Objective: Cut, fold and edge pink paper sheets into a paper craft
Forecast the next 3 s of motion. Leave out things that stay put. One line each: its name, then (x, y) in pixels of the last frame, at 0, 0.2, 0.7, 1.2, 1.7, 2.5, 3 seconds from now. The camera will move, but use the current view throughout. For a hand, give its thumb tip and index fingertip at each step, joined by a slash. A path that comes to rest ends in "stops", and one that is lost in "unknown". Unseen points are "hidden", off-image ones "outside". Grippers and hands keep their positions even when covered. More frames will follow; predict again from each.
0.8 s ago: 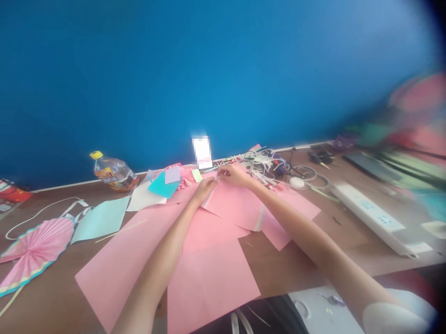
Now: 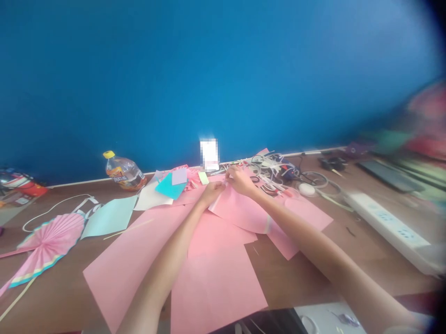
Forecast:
left hand: (227, 184)/(221, 191) (227, 184)/(221, 191) (226, 182)/(221, 190) (227, 184)/(219, 191) (227, 185)/(219, 192) (226, 183)/(222, 190) (224, 189)/(227, 180)
right hand: (229, 178)/(228, 179) (229, 178)/(226, 180) (229, 178)/(226, 180) (229, 178)/(228, 179) (234, 173)/(233, 173) (229, 174)/(232, 177) (213, 160)/(219, 159)

